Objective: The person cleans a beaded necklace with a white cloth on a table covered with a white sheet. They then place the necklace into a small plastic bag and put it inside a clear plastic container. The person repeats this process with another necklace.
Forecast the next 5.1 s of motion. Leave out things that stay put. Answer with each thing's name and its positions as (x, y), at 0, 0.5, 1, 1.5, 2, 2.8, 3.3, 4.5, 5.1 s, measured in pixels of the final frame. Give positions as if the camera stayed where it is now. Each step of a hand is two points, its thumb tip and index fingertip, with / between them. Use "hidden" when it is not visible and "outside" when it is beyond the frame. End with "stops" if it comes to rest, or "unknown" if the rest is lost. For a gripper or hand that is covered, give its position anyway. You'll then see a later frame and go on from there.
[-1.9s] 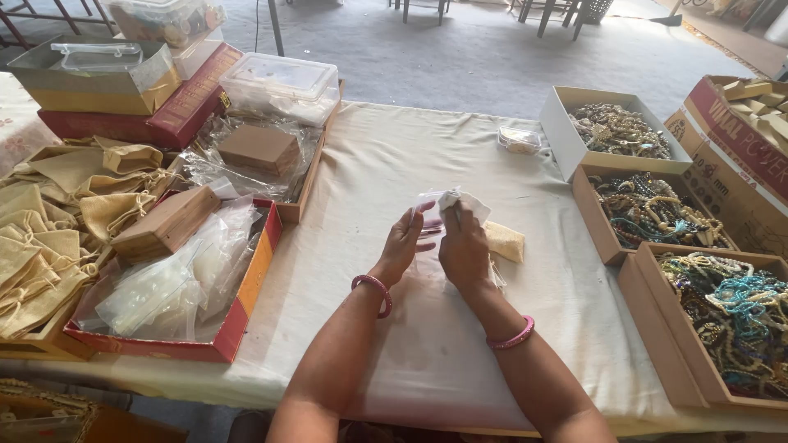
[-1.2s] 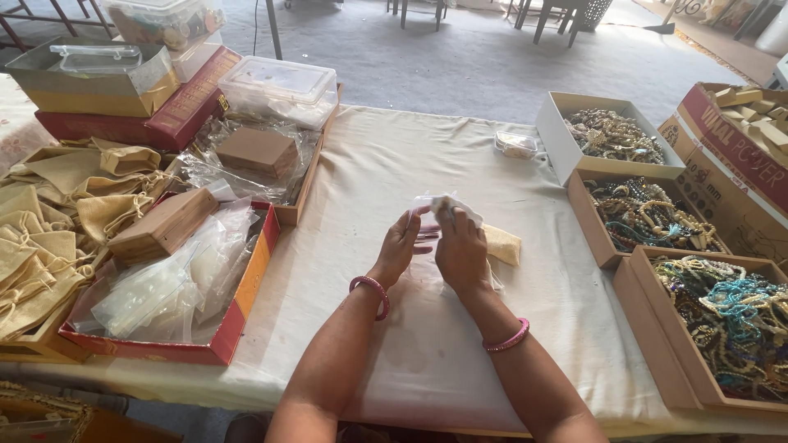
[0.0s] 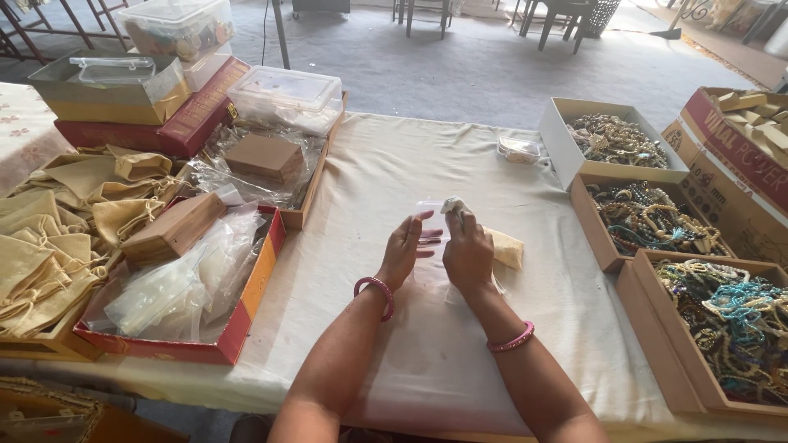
white cleaning cloth: (456, 208) (441, 231) (460, 209) (431, 226) (441, 229) (549, 250) stops
small clear plastic container: (430, 240) (429, 237) (429, 238) (430, 218) (420, 213) (416, 228) (423, 229) (421, 242) (426, 229)
beige drawstring pouch: (505, 249) (505, 249) (505, 249) (505, 249) (505, 249) (484, 239) (420, 241) (426, 256) (430, 245)
left hand: (417, 217)/(433, 214) (407, 213)/(423, 213) (419, 218)/(430, 212) (409, 216)/(421, 207) (401, 211)/(422, 210) (392, 210)/(402, 223) (404, 223)/(397, 216) (415, 263)/(407, 249) (425, 249)/(427, 234)
right hand: (456, 238)/(451, 209) (451, 232)/(441, 234) (455, 239)/(452, 205) (441, 240)/(432, 226) (443, 248)/(430, 226) (481, 249)/(485, 224) (427, 245)/(427, 241) (437, 245)/(438, 242) (429, 253)/(433, 250)

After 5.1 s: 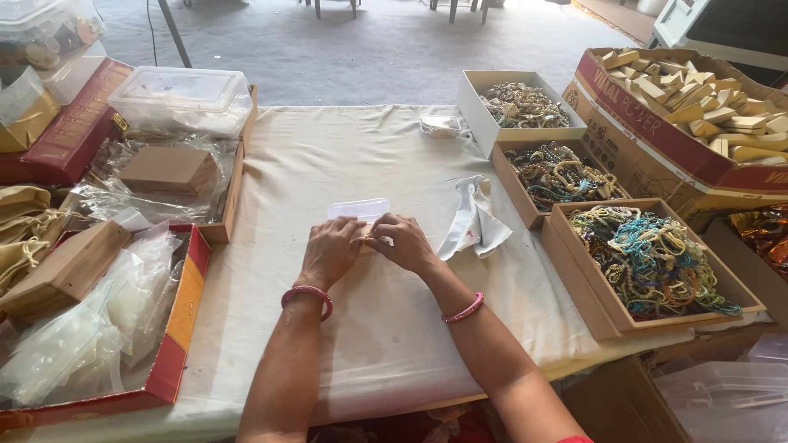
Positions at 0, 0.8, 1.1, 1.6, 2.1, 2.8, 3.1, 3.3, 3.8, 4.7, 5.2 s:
small clear plastic container: (359, 219) (367, 225) (362, 222) (363, 226) (364, 223) (362, 222) (358, 222) (362, 226) (362, 223) (370, 233) (367, 230)
left hand: (362, 239)/(362, 224) (350, 229)/(351, 222) (364, 244)/(363, 237) (368, 251)/(364, 248) (366, 250)/(360, 247) (365, 239)/(353, 236) (356, 234)/(348, 218) (353, 236)/(350, 218) (362, 248)/(357, 244) (369, 259)/(361, 239) (359, 251)/(359, 229)
right hand: (365, 243)/(370, 239) (394, 223)/(385, 214) (368, 249)/(373, 242) (370, 251)/(379, 248) (378, 227)/(380, 226) (379, 222)/(394, 199) (362, 257)/(365, 240) (361, 255)/(366, 249) (373, 245)/(365, 242) (369, 241)/(382, 242) (375, 245)/(373, 222)

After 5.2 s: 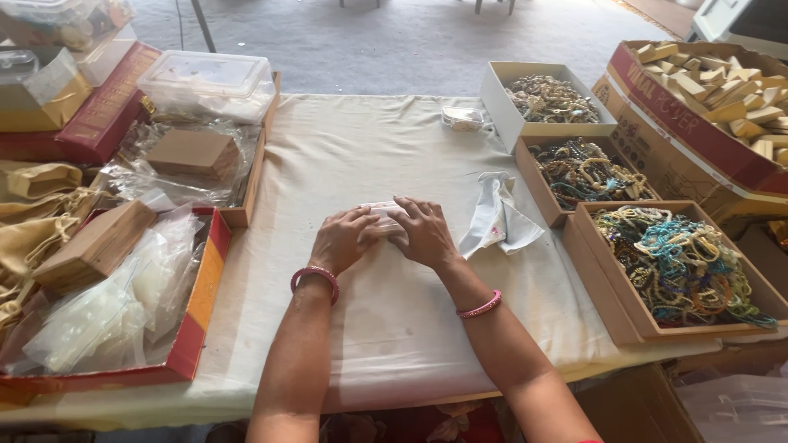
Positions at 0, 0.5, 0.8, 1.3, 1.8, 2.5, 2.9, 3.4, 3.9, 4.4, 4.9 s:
white cleaning cloth: (500, 217) (500, 217) (500, 217) (500, 217) (500, 217) (500, 217) (500, 217) (500, 217) (500, 217) (500, 217) (493, 199)
small clear plastic container: (384, 218) (405, 168) (413, 130) (419, 113) (419, 111) (423, 114) (423, 114) (421, 110) (370, 186) stops
beige drawstring pouch: (384, 221) (405, 171) (414, 132) (420, 116) (420, 114) (424, 117) (424, 117) (422, 113) (371, 189) stops
left hand: (375, 239)/(376, 217) (393, 246)/(389, 209) (392, 248)/(389, 218) (392, 249)/(390, 222) (394, 250)/(392, 224) (395, 251)/(393, 226) (394, 250)/(392, 225) (394, 248)/(391, 222) (375, 215)/(381, 186) (374, 212)/(376, 201) (369, 210)/(369, 193)
right hand: (392, 233)/(390, 210) (400, 182)/(395, 167) (395, 153)/(405, 132) (406, 130)/(420, 117) (404, 135)/(416, 119) (441, 131)/(436, 134) (466, 123)/(465, 126) (410, 135)/(412, 130) (377, 212)/(378, 207) (391, 210)/(406, 227) (459, 199)/(461, 190)

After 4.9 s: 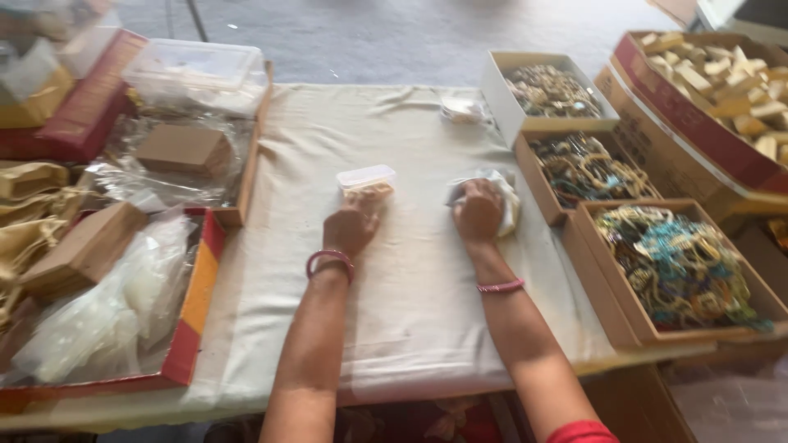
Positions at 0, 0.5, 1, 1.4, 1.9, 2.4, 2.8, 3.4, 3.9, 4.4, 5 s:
small clear plastic container: (367, 186) (380, 194) (386, 187) (381, 187) (385, 194) (390, 200) (393, 193) (396, 191) (393, 193) stops
beige drawstring pouch: (368, 192) (381, 205) (384, 194) (378, 203) (382, 203) (390, 202) (394, 196) (396, 199) (394, 201) stops
left hand: (369, 210)/(370, 193) (373, 195)/(359, 175) (368, 184)/(366, 177) (369, 181)/(368, 170) (380, 201)/(373, 174) (390, 225)/(383, 189) (393, 213)/(386, 196) (390, 201)/(384, 179) (387, 202)/(382, 184) (381, 208)/(384, 186) (396, 239)/(382, 174)
right hand: (461, 200)/(462, 191) (378, 238)/(371, 219) (391, 205)/(391, 201) (383, 193)/(382, 189) (383, 225)/(386, 192) (390, 213)/(402, 176) (399, 209)/(399, 196) (419, 206)/(423, 188) (408, 216)/(410, 204) (408, 208)/(420, 196) (408, 220)/(407, 195)

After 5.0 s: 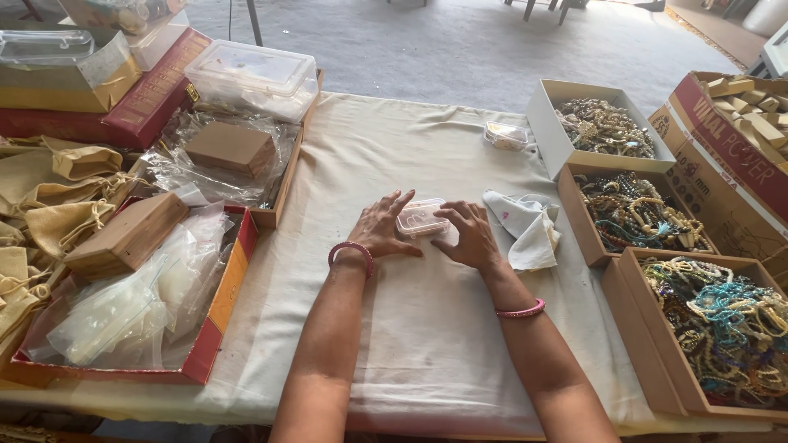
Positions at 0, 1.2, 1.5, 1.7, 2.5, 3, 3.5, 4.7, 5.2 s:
small clear plastic container: (422, 218) (460, 122) (459, 129) stops
beige drawstring pouch: (422, 221) (457, 125) (457, 132) (460, 131) (454, 131) stops
left hand: (421, 259)/(413, 191) (424, 240)/(420, 207) (424, 242)/(421, 210) (424, 242)/(420, 210) (419, 248)/(411, 217) (417, 237)/(404, 212) (415, 237)/(410, 223) (431, 247)/(429, 242) (428, 244)/(426, 240)
right hand: (435, 241)/(437, 216) (464, 130)/(462, 128) (470, 144)/(460, 125) (456, 138)/(454, 127) (534, 199)/(545, 191) (704, 271)/(719, 249) (655, 286)/(657, 266) (736, 272)/(740, 264) (736, 301)/(740, 294)

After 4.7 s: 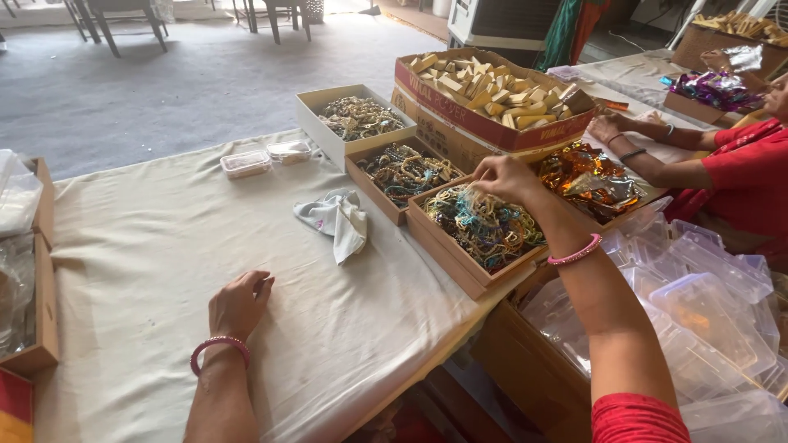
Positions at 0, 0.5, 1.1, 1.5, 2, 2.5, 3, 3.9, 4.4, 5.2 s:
white cleaning cloth: (336, 221) (336, 221) (336, 221) (336, 221) (336, 221) (336, 221) (336, 221) (321, 203) (263, 259) (294, 225)
cream beaded necklace: (477, 199) (486, 203) (520, 126) (508, 144) (469, 173) (475, 164) (410, 149) (262, 294) (260, 300) (271, 275)
left hand: (271, 278)/(268, 275) (267, 277)/(264, 274) (266, 277)/(264, 273) (268, 278)/(266, 274) (269, 276)/(266, 273) (268, 276)/(265, 273) (272, 270)/(266, 265) (247, 289)/(233, 283) (230, 298)/(229, 295) (236, 297)/(228, 300)
right hand: (480, 184)/(480, 178) (491, 202)/(492, 196) (539, 64)/(543, 49) (518, 105)/(529, 81) (451, 201)/(453, 193) (487, 137)/(488, 137) (385, 107)/(372, 88) (328, 209)/(318, 197) (287, 266)/(275, 257) (303, 232)/(306, 223)

